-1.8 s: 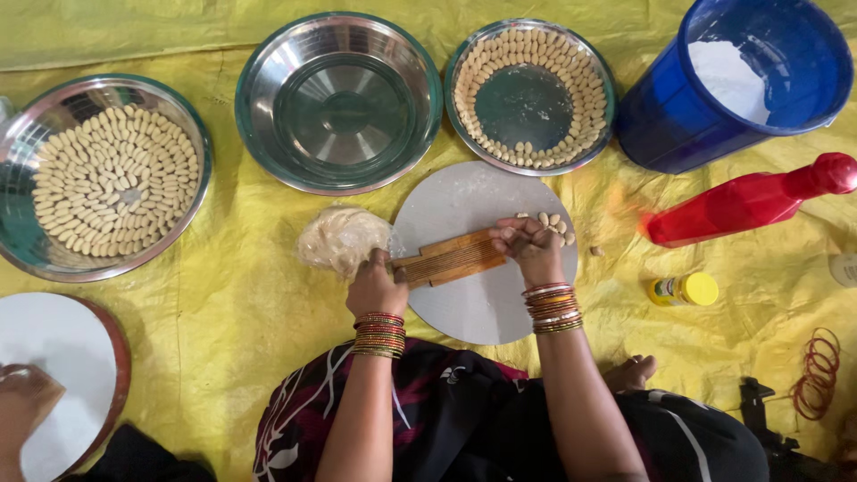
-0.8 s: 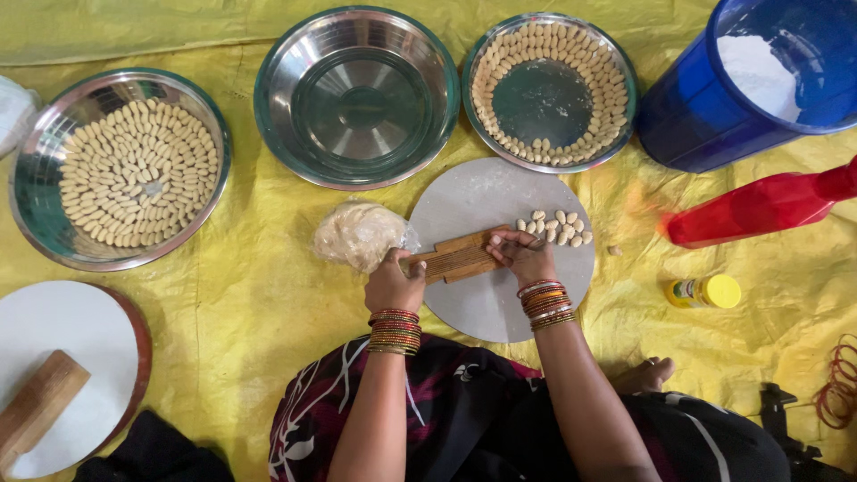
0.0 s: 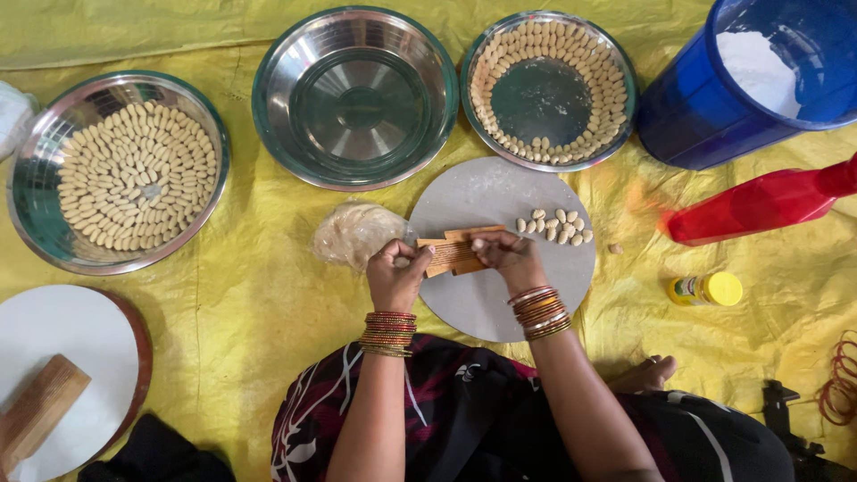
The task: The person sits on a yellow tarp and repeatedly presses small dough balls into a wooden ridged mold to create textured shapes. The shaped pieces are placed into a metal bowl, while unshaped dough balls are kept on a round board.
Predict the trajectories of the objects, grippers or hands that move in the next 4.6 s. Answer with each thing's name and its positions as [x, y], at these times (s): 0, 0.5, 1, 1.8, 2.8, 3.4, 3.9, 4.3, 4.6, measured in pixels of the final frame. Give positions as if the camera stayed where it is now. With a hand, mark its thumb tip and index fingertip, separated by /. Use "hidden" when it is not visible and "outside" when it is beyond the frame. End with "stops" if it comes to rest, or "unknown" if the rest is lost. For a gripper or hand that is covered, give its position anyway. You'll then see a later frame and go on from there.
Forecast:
small dough piece: hidden [468, 248] [476, 247] [484, 247] [485, 249] [476, 257] [540, 239] stops
palm-sized lump of dough: [400, 262] [400, 262] [399, 263] [401, 263] [401, 262] [416, 273] [428, 283] [439, 291] [440, 290]
left hand: [431, 248]/[420, 262] [427, 247]/[417, 260] [426, 248]/[415, 259] [428, 249]/[416, 262] [430, 245]/[419, 258] [409, 259]/[397, 269] [408, 248]/[405, 256] [432, 241]/[444, 231] [442, 245]/[444, 225]
right hand: [477, 244]/[473, 240] [468, 248]/[475, 243] [477, 247]/[483, 244] [486, 247]/[496, 248] [485, 250]/[489, 241] [476, 255]/[485, 249] [551, 232]/[547, 229] [446, 284]/[437, 259] [447, 284]/[438, 271]

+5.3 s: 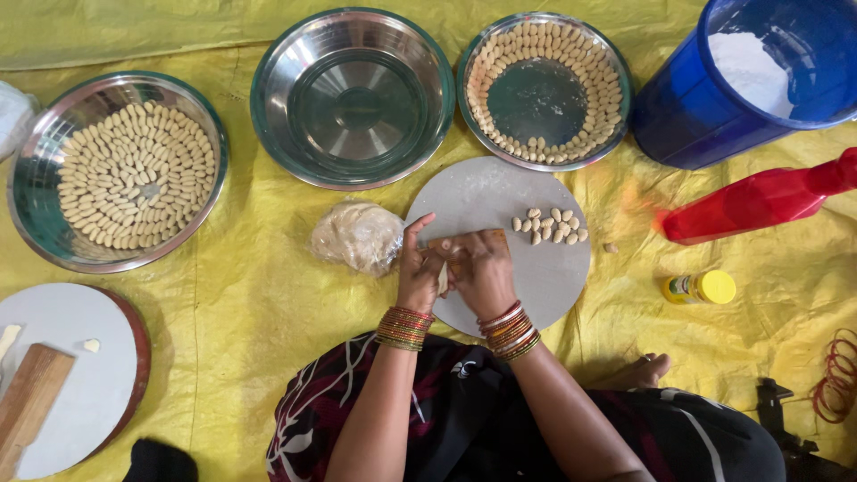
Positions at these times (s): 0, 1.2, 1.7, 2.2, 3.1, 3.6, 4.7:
small dough piece: hidden [513, 231] [515, 228] [496, 238] [468, 245] [477, 244] [500, 260]
palm-sized lump of dough: [442, 280] hidden hidden [402, 259] [402, 257] [398, 257] hidden
left hand: [448, 242]/[433, 214] [418, 266]/[394, 249] [433, 252]/[409, 252] [426, 241]/[412, 256] [425, 242]/[412, 252] [423, 241]/[408, 255] [409, 243]/[400, 254]
right hand: [462, 251]/[459, 240] [525, 216]/[514, 222] [523, 214]/[507, 228] [497, 238]/[492, 229] [471, 247]/[472, 238] [484, 246]/[484, 239] [499, 244]/[499, 240]

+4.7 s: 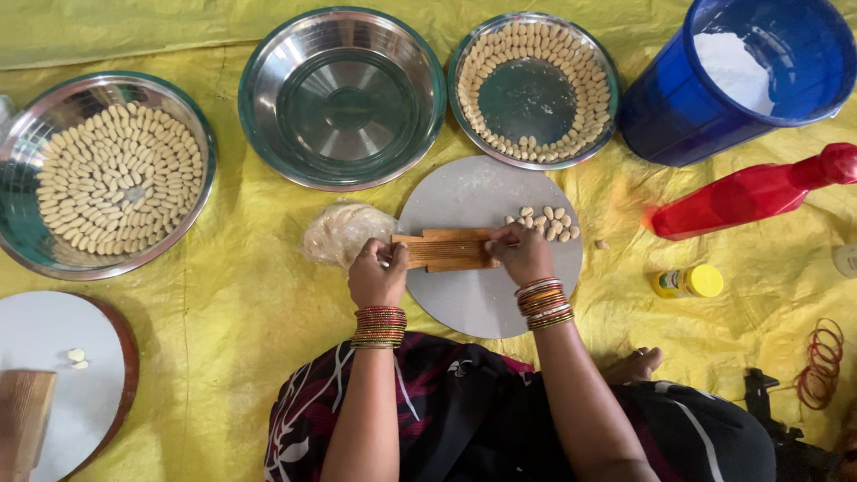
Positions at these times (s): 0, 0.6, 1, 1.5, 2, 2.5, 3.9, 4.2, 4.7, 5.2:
small dough piece: hidden hidden hidden hidden hidden [504, 224] hidden hidden [465, 245] [462, 246]
palm-sized lump of dough: hidden [418, 276] [429, 273] [435, 274] [439, 265] [414, 263] hidden hidden [396, 262] [394, 262]
left hand: [403, 244]/[393, 255] [422, 239]/[425, 226] [419, 233]/[426, 217] [442, 238]/[436, 228] [443, 237]/[422, 210] [409, 234]/[415, 217] [416, 259]/[390, 234] [416, 243]/[407, 261] stops
right hand: [492, 244]/[492, 240] [440, 280]/[433, 244] [432, 280]/[427, 255] [445, 263]/[441, 258] [455, 251]/[447, 244] [506, 224]/[501, 215] [484, 240]/[483, 245] [491, 236]/[488, 235] [466, 246]/[468, 244] [462, 248]/[469, 244]

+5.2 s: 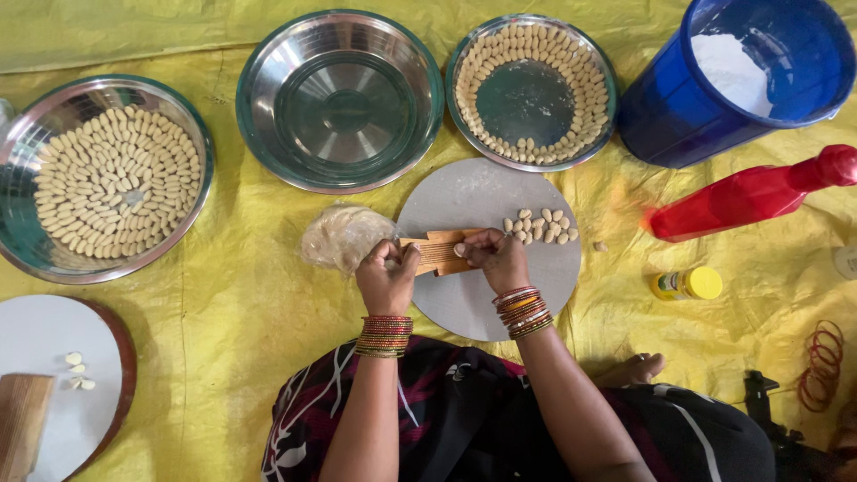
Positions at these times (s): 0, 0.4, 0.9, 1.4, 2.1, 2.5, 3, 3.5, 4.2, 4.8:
small dough piece: [459, 249] [467, 250] [471, 249] [477, 250] [518, 233] [520, 237] [520, 237] [520, 237] hidden hidden
palm-sized lump of dough: [391, 265] [389, 266] hidden hidden hidden hidden [426, 279] [432, 271] [411, 278] hidden
left hand: [414, 248]/[401, 268] [411, 248]/[398, 267] [411, 248]/[398, 269] [412, 249]/[400, 271] [399, 255]/[387, 271] [406, 248]/[398, 245] [423, 243]/[431, 231] [428, 241]/[417, 230] [407, 239]/[417, 241] [407, 266]/[385, 255]
right hand: [460, 250]/[467, 245] [472, 251]/[475, 244] [478, 251]/[483, 249] [476, 239]/[480, 236] [522, 238]/[519, 234] [521, 230]/[520, 218] [435, 277]/[424, 268] [437, 263]/[436, 255] [510, 227]/[505, 220] [513, 217]/[499, 229]

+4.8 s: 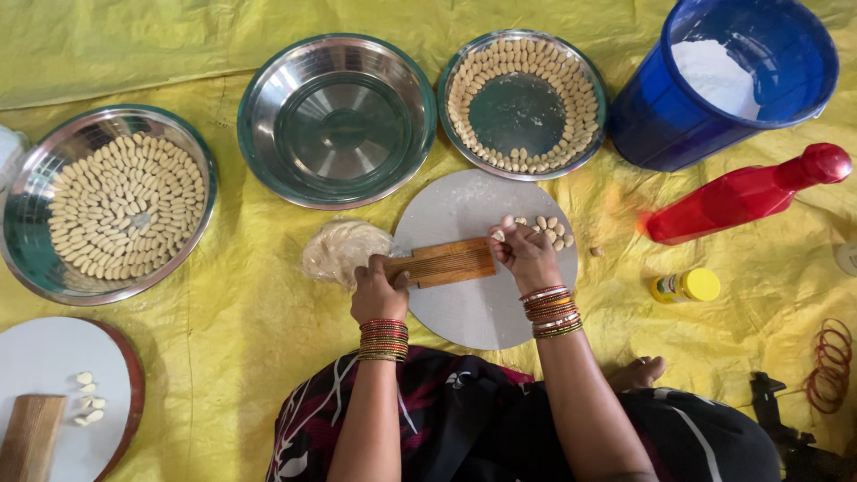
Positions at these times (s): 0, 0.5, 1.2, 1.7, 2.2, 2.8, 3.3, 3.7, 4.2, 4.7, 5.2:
small dough piece: [497, 236] [497, 241] [472, 248] [456, 255] [463, 253] [472, 251] [476, 254] hidden hidden hidden hidden
palm-sized lump of dough: hidden hidden [386, 271] [385, 272] [384, 273] [384, 274] hidden hidden hidden hidden [434, 273]
left hand: [406, 273]/[385, 263] [410, 276]/[381, 258] [406, 249]/[395, 267] [403, 252]/[391, 269] [403, 253]/[391, 271] [402, 253]/[390, 271] [405, 253]/[393, 270] [390, 260]/[382, 271] [415, 249]/[417, 246] [419, 252]/[428, 241] [432, 242]/[415, 237]
right hand: [509, 222]/[496, 234] [507, 219]/[490, 242] [475, 248]/[474, 246] [456, 255]/[459, 251] [469, 253]/[471, 250] [481, 254]/[482, 251] [481, 248]/[479, 242] [490, 251]/[487, 248] [491, 247]/[481, 226] [433, 291]/[424, 282] [440, 271]/[435, 265]

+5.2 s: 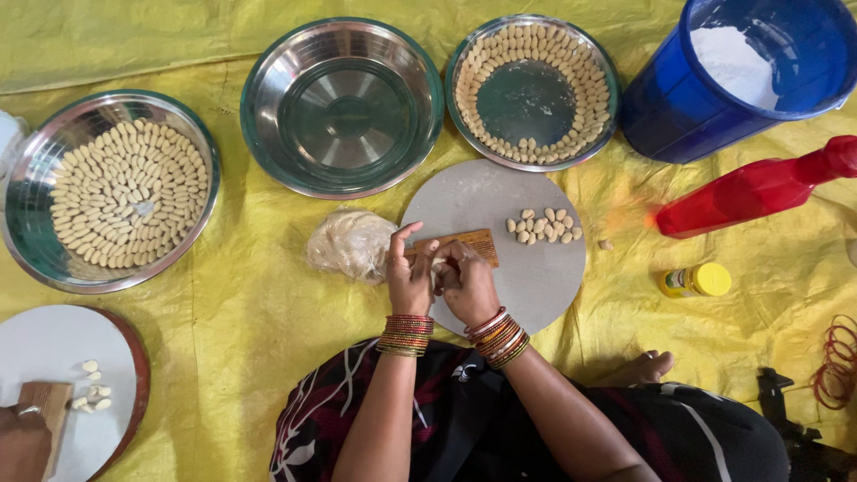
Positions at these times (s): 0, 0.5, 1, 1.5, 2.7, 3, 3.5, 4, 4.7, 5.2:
small dough piece: hidden [489, 232] [495, 231] [492, 233] [469, 246] [464, 249] [470, 248] [477, 248] [481, 247] [495, 246]
palm-sized lump of dough: [438, 268] [415, 267] hidden hidden hidden hidden hidden hidden hidden hidden
left hand: [437, 236]/[420, 231] [436, 247]/[414, 209] [411, 261]/[385, 247] [414, 266]/[380, 248] [413, 248]/[399, 259] stops
right hand: [444, 266]/[439, 260] [495, 238]/[488, 224] [499, 230]/[495, 224] [493, 229]/[489, 225] [472, 249]/[467, 238] [463, 249]/[467, 243] [472, 247]/[478, 243] [476, 245]/[488, 246] [492, 243]/[488, 243] [498, 244]/[494, 233]

